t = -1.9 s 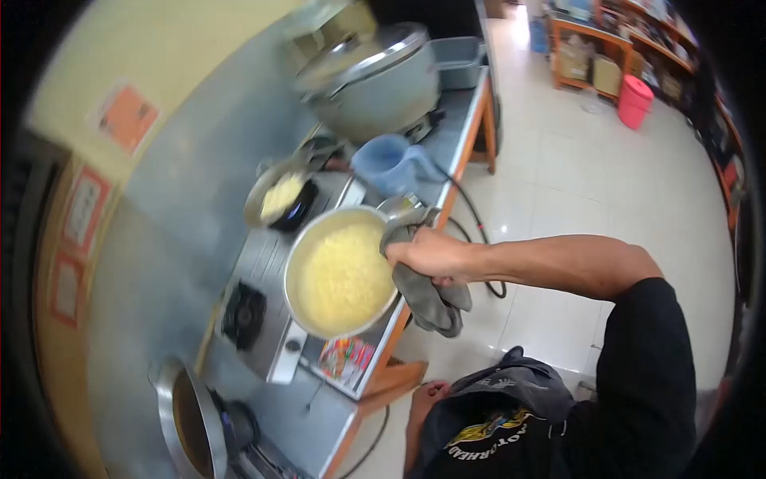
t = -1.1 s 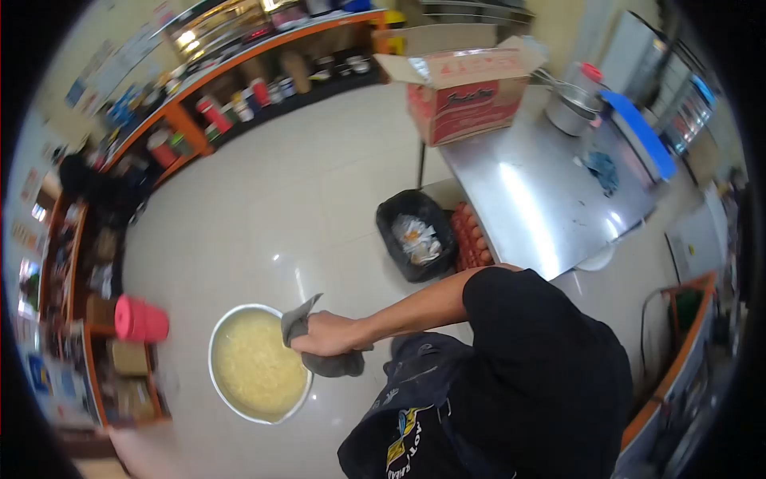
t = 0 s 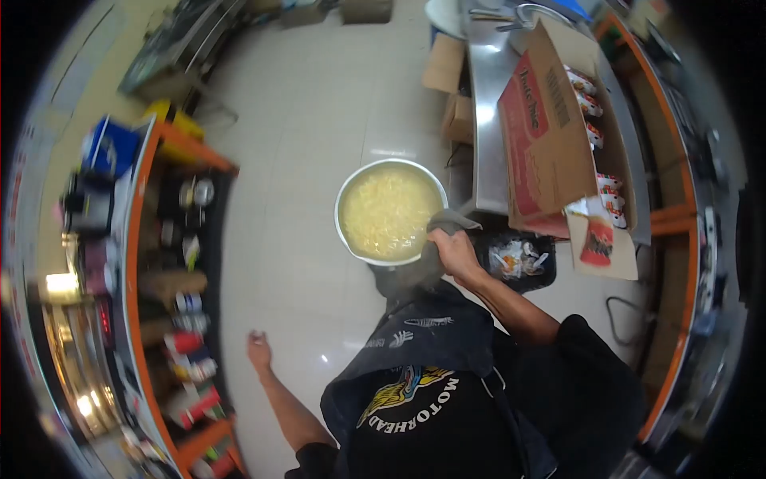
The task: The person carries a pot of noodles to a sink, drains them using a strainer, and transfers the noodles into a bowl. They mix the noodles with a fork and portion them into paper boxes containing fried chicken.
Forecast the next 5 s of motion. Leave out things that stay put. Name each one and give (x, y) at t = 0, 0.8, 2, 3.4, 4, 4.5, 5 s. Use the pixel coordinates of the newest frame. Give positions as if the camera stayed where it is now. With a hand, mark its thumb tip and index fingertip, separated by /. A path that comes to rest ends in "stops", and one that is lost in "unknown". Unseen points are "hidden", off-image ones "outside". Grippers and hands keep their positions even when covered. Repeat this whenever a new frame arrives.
aluminium saucepan: (391, 212) (463, 56) (501, 64) (504, 58) (505, 60) (497, 52) (503, 35)
grey cloth: (433, 245) (447, 80) (464, 60) (467, 45) (468, 52) (462, 46) (465, 25)
cooked noodles: (390, 213) (461, 56) (498, 62) (503, 57) (503, 59) (494, 50) (500, 34)
left hand: (261, 333)/(253, 331) outside/(437, 0) outside stops
right hand: (432, 233)/(431, 248) (460, 74)/(451, 83) (479, 56)/(458, 71) (479, 53)/(468, 51) (481, 57)/(470, 55) (473, 48)/(465, 50) (479, 29)/(470, 31)

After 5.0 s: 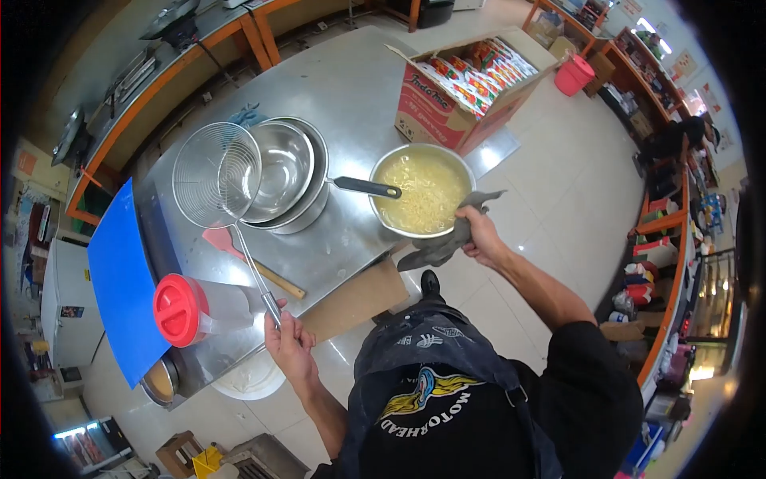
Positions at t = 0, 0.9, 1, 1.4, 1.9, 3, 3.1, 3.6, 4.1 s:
aluminium saucepan: (423, 190) (560, 297) (581, 332) (593, 460) outside outside outside outside outside
grey cloth: (445, 239) (573, 354) (585, 385) outside outside outside outside stops
wire strainer: (217, 176) (440, 232) (492, 275) (556, 409) outside outside outside outside outside
cooked noodles: (423, 195) (554, 307) (575, 341) (589, 462) outside outside outside outside outside
left hand: (285, 311)/(285, 302) (359, 361)/(359, 363) (398, 371)/(390, 377) (506, 423)/(497, 421) outside outside outside outside outside
right hand: (461, 210)/(459, 223) (579, 339)/(571, 353) (590, 373)/(581, 385) outside outside outside outside outside outside

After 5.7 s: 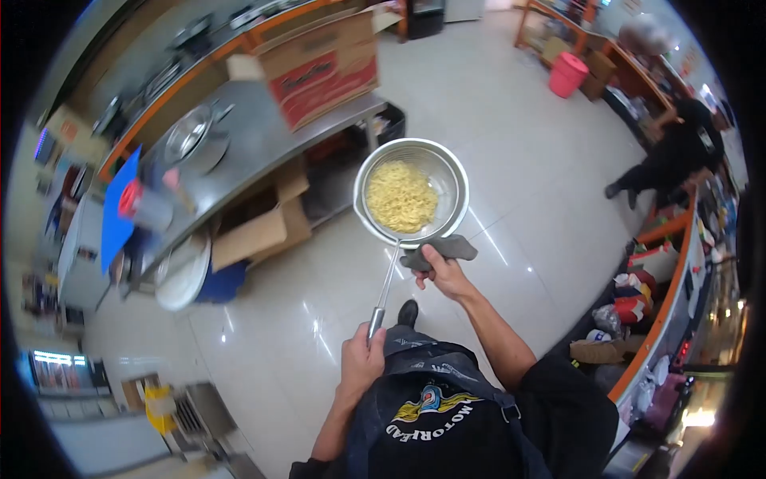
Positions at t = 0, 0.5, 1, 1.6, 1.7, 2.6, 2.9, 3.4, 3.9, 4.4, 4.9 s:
aluminium saucepan: (413, 193) (420, 177) (307, 47) (233, 51) (211, 45) (134, 62) (140, 66) stops
grey cloth: (440, 251) (421, 242) (321, 117) (262, 80) (237, 72) (140, 82) (138, 91) (141, 96) (135, 104) (129, 107) (128, 107)
wire strainer: (410, 192) (431, 176) (320, 56) (236, 69) (213, 68) (132, 74) (132, 67) (136, 70) (138, 71) (142, 70) (159, 79)
cooked noodles: (401, 196) (428, 178) (327, 70) (239, 85) (214, 84) (132, 78) (131, 71) (136, 74) (137, 72) (142, 75) (158, 86)
left hand: (378, 325)/(376, 327) (352, 298)/(351, 297) (286, 139)/(283, 144) (241, 84)/(247, 93) (220, 80)/(226, 87) (128, 85)/(130, 91) (124, 80)/(125, 85) (124, 83)/(125, 89) (124, 84)/(124, 91) (122, 86)/(122, 91) (135, 95)/(133, 96)
right hand: (423, 240)/(410, 254) (413, 232)/(401, 244) (316, 79)/(313, 97) (250, 70)/(255, 80) (225, 63)/(229, 72) (135, 74)/(133, 81) (136, 77)/(133, 87) (141, 84)/(136, 91) (130, 103)/(131, 111) (115, 114)/(116, 119) (161, 96)/(160, 102)

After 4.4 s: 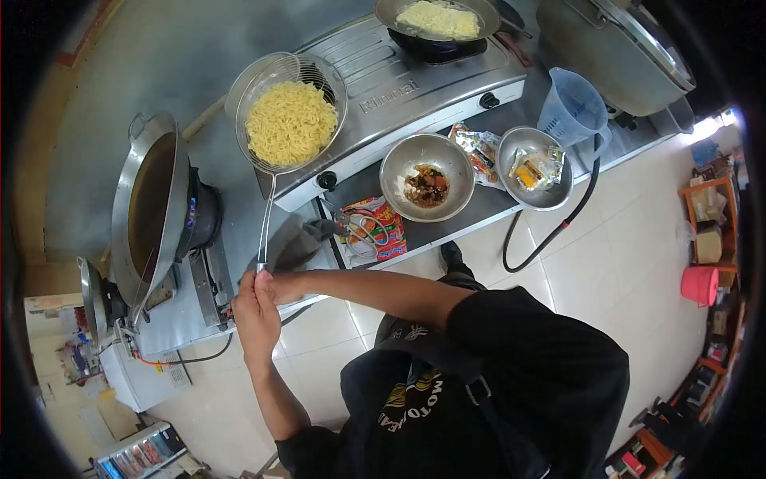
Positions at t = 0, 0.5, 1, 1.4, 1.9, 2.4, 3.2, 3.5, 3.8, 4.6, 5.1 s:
grey cloth: (291, 245) (285, 245) (285, 245) (285, 245) (285, 245) (285, 245) (285, 245) (285, 245) (285, 245) (251, 249) (265, 279)
wire strainer: (288, 114) (382, 153) (422, 176) (431, 174) (265, 90) (273, 90) stops
steel mixing bowl: (427, 177) (427, 177) (427, 177) (427, 177) (427, 177) (427, 177) (446, 218) (418, 240) (311, 266) (228, 354) (224, 370)
cooked noodles: (291, 122) (368, 156) (423, 184) (426, 187) (426, 187) (426, 187) (449, 222) (419, 244) (320, 266) (239, 347) (235, 361)
left hand: (262, 273)/(271, 282) (339, 281)/(329, 278) (358, 278)/(350, 273) (363, 277)/(355, 273) (267, 169)/(267, 183) (303, 228)/(299, 224) (422, 242)/(418, 233) (388, 271)/(388, 262) (303, 309)/(301, 300) (251, 385)/(254, 381) (250, 400)/(251, 398)
right hand: (264, 302)/(269, 297) (442, 277)/(432, 278) (470, 251)/(460, 252) (473, 241)/(464, 244) (409, 268)/(405, 264) (463, 198)/(469, 203) (483, 242)/(485, 241) (475, 257)/(470, 256) (490, 219)/(487, 221) (252, 266)/(246, 246) (285, 287)/(278, 279)

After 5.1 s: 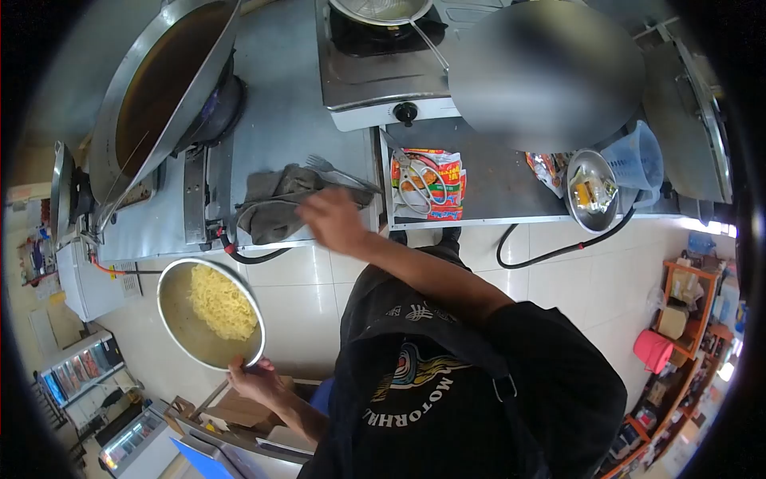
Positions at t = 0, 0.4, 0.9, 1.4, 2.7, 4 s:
grey cloth: (281, 204) (302, 199) (302, 199) (302, 199) hidden hidden
steel mixing bowl: (211, 315) (259, 253) (499, 253) (582, 378) (602, 456) outside
cooked noodles: (223, 302) (269, 244) (494, 243) (580, 373) (601, 454) outside
metal fork: (339, 172) (332, 160) (530, 309) (587, 404) (600, 465) hidden
left hand: (235, 355)/(235, 351) (258, 305)/(256, 295) (455, 269)/(459, 256) (576, 374)/(579, 367) (608, 449)/(608, 448) outside
right hand: (312, 220)/(305, 209) (358, 174)/(356, 165) (545, 320)/(544, 317) (578, 408)/(575, 409) (593, 465)/(592, 464) outside

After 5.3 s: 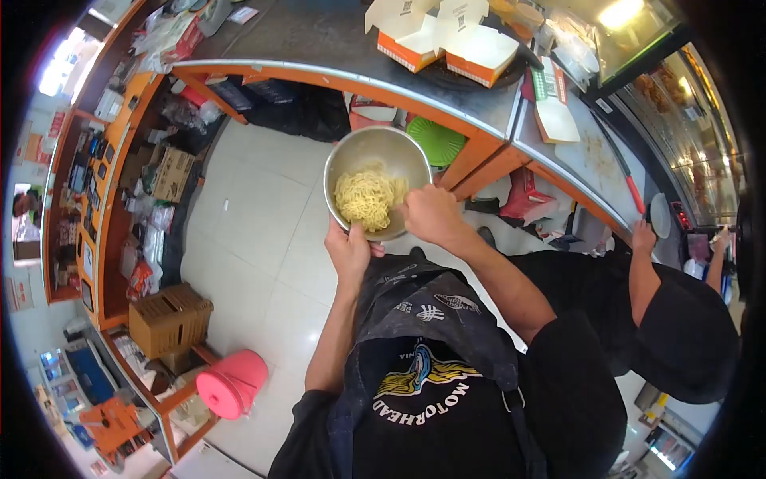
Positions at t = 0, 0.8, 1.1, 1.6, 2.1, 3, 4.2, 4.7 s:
steel mixing bowl: (378, 182) (322, 65) (309, 61) (301, 26) (312, 21) (299, 16) (299, 14) (301, 9)
cooked noodles: (367, 199) (326, 68) (315, 65) (301, 27) (309, 21) (294, 18) (294, 16) (295, 10)
metal fork: (399, 201) (344, 64) (345, 53) (337, 4) (319, 32) (313, 30) (302, 6) (303, 33)
white and orange paper box: (407, 36) (407, 36) (407, 36) (415, 10) (411, 3) stops
left hand: (355, 225)/(354, 209) (293, 92)/(301, 96) (283, 86)/(291, 90) (277, 42)/(284, 45) (285, 32)/(292, 29) (275, 28)/(282, 18) (275, 15)/(288, 14) (275, 20)/(283, 10)
right hand: (414, 210)/(417, 212) (366, 90)/(363, 72) (371, 74)/(366, 57) (345, 16)/(342, 3) (327, 29)/(331, 33) (317, 28)/(321, 32) (314, 2)/(317, 2) (311, 31)/(314, 36)

